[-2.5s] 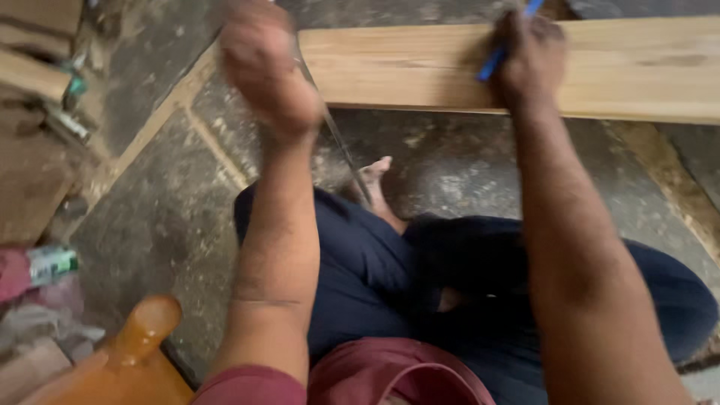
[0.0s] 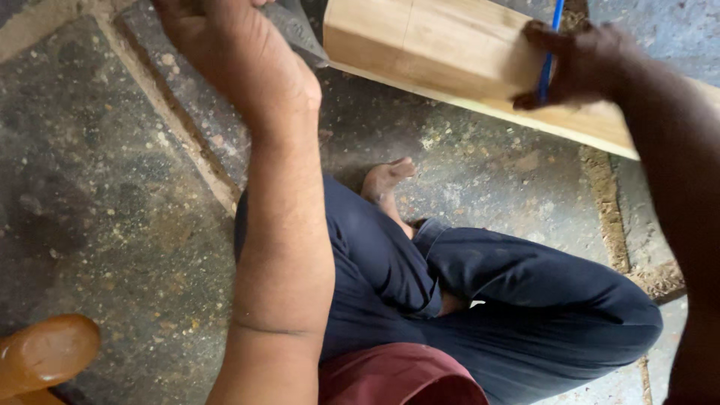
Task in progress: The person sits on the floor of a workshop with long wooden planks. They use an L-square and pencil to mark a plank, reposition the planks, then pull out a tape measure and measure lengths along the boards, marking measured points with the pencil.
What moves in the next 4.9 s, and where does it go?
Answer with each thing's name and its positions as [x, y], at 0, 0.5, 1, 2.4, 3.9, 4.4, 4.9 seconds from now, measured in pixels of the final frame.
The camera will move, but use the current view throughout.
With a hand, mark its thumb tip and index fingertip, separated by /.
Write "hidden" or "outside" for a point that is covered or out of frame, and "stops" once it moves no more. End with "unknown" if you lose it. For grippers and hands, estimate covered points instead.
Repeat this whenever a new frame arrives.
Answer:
long wooden plank: [518, 68] [554, 17] hidden [567, 39] [563, 45] [570, 40] [560, 30]
metal L-square: [290, 28] outside outside outside [407, 8] outside outside
blue pencil: [552, 47] outside hidden [550, 17] [549, 26] [553, 18] outside
left hand: outside/[235, 1] outside outside outside outside outside outside
right hand: [520, 114]/[532, 31] outside unknown

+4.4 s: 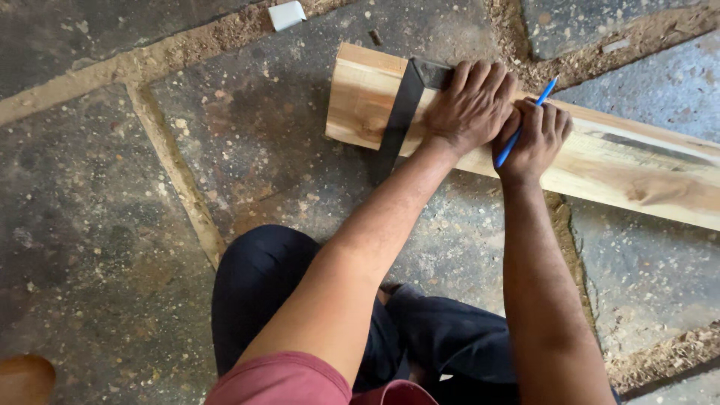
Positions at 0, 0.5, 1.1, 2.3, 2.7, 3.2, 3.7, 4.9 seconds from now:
long wooden plank: [540, 143] [536, 133] [545, 131] [557, 134] [572, 138] [537, 138] [527, 128] [511, 155]
metal L-square: [408, 93] [418, 76] [435, 74] [429, 95] [438, 82] [442, 92] hidden hidden
blue pencil: [525, 124] [564, 101] [416, 113] hidden [539, 135] [563, 121] [546, 105] [529, 167]
left hand: [511, 100]/[500, 77] [516, 76]/[509, 51] [519, 68]/[526, 28] [541, 77]/[552, 30] [542, 78]/[548, 39] [570, 123]/[556, 113] outside/[336, 11] unknown
right hand: [517, 109]/[518, 104] [561, 78]/[559, 65] [411, 133]/[415, 122] unknown

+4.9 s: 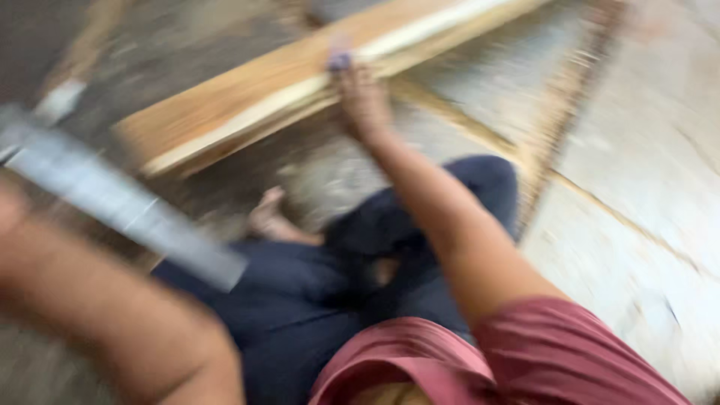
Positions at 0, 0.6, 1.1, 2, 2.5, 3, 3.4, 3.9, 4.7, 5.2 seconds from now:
long wooden plank: [338, 70] [350, 49] [350, 49] [350, 49] [391, 37] [361, 58] [340, 95] [370, 83] [342, 79] [371, 70]
metal L-square: hidden [216, 126] [536, 148] hidden hidden hidden hidden [450, 188] stops
blue pencil: [339, 65] [312, 215] [547, 199] [403, 116] [286, 48] [287, 64] [314, 82] [318, 96] [312, 120] [302, 127]
right hand: [332, 100]/[340, 52] [291, 237]/[301, 191] [525, 198]/[542, 186] [579, 126]/[571, 120] [281, 101]/[259, 31] [273, 80]/[275, 53] [297, 86]/[300, 83] [310, 106]/[309, 83] [305, 127]/[300, 98] [302, 142]/[288, 118]

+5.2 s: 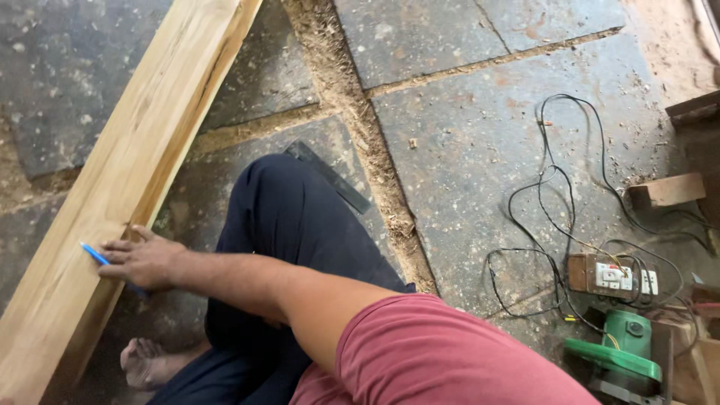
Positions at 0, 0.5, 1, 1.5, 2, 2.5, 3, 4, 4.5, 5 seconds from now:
long wooden plank: [129, 163] [128, 168] [147, 175] [173, 161] stops
metal L-square: [324, 174] [324, 174] hidden hidden hidden hidden [215, 31] [210, 233] stops
blue pencil: [110, 268] [102, 257] [118, 254] [360, 95] [337, 80] [308, 62] [272, 39] [139, 270] [109, 233] [163, 98]
white tape measure: hidden hidden hidden hidden hidden [186, 390] hidden [127, 326] [62, 351] outside
left hand: [34, 354]/[19, 369] [60, 353]/[7, 365] [61, 354]/[23, 364] outside outside outside outside [142, 325]/[94, 309] unknown
right hand: [121, 279]/[90, 273] [125, 281]/[83, 266] [127, 259]/[88, 254] [340, 106]/[338, 92] [290, 149]/[287, 135] [217, 112]/[211, 87] [261, 62]/[250, 24] [152, 293]/[123, 285] [98, 265]/[100, 252] [142, 102]/[132, 88]

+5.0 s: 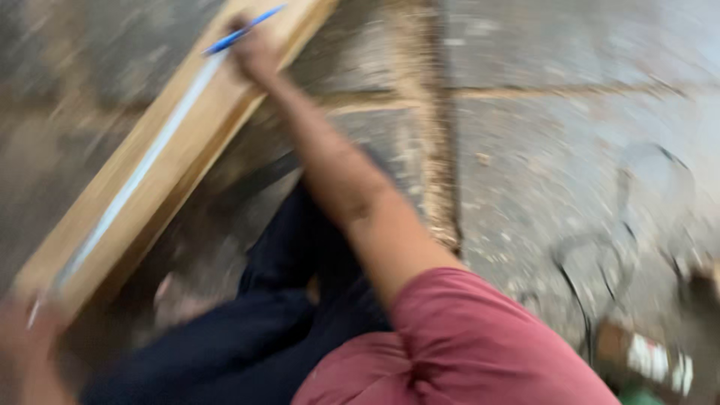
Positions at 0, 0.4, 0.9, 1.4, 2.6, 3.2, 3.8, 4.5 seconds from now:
blue pencil: [244, 30] [205, 114] [205, 118] [212, 113] [202, 117] [196, 138] [214, 105] [243, 68]
white tape measure: [43, 306] [78, 274] [102, 245] [119, 214] [40, 314] [28, 320] [110, 226] [140, 203]
left hand: [50, 289]/[41, 285] [85, 263]/[85, 261] [101, 232]/[106, 233] [102, 213]/[108, 208] [46, 296]/[47, 290] [48, 301]/[48, 295] [121, 216]/[117, 211] [140, 199]/[132, 202]
right hand: [222, 29]/[215, 12] [207, 131]/[198, 116] [210, 141]/[204, 126] [221, 140]/[205, 119] [210, 141]/[188, 118] [209, 160]/[191, 147] [205, 128]/[203, 98] [220, 98]/[251, 75]

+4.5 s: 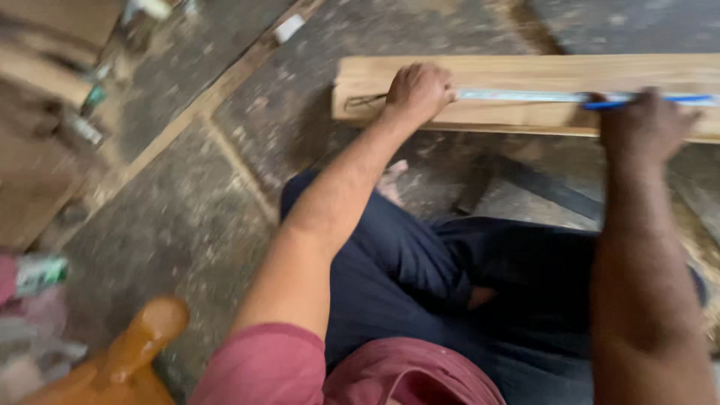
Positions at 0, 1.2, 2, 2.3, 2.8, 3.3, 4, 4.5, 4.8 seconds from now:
blue pencil: [647, 102] [632, 94] [626, 96] [626, 99] [640, 99] [653, 99] [654, 98] [664, 99] outside
white tape measure: [434, 92] [316, 88] [321, 86] [323, 87] [310, 89] [317, 88] stops
left hand: [453, 96]/[444, 91] [337, 82]/[336, 78] [340, 80]/[338, 78] [342, 81]/[341, 77] [328, 79]/[331, 78] [333, 82]/[338, 79] [336, 83]/[338, 79] [346, 83]/[344, 78] [345, 85]/[343, 79]
right hand: [592, 99]/[638, 112] [591, 87]/[623, 95] [610, 95]/[654, 92] [614, 90]/[656, 92] [622, 88]/[663, 83] [631, 70]/[639, 68] [629, 70]/[635, 73] [633, 84]/[674, 67] outside

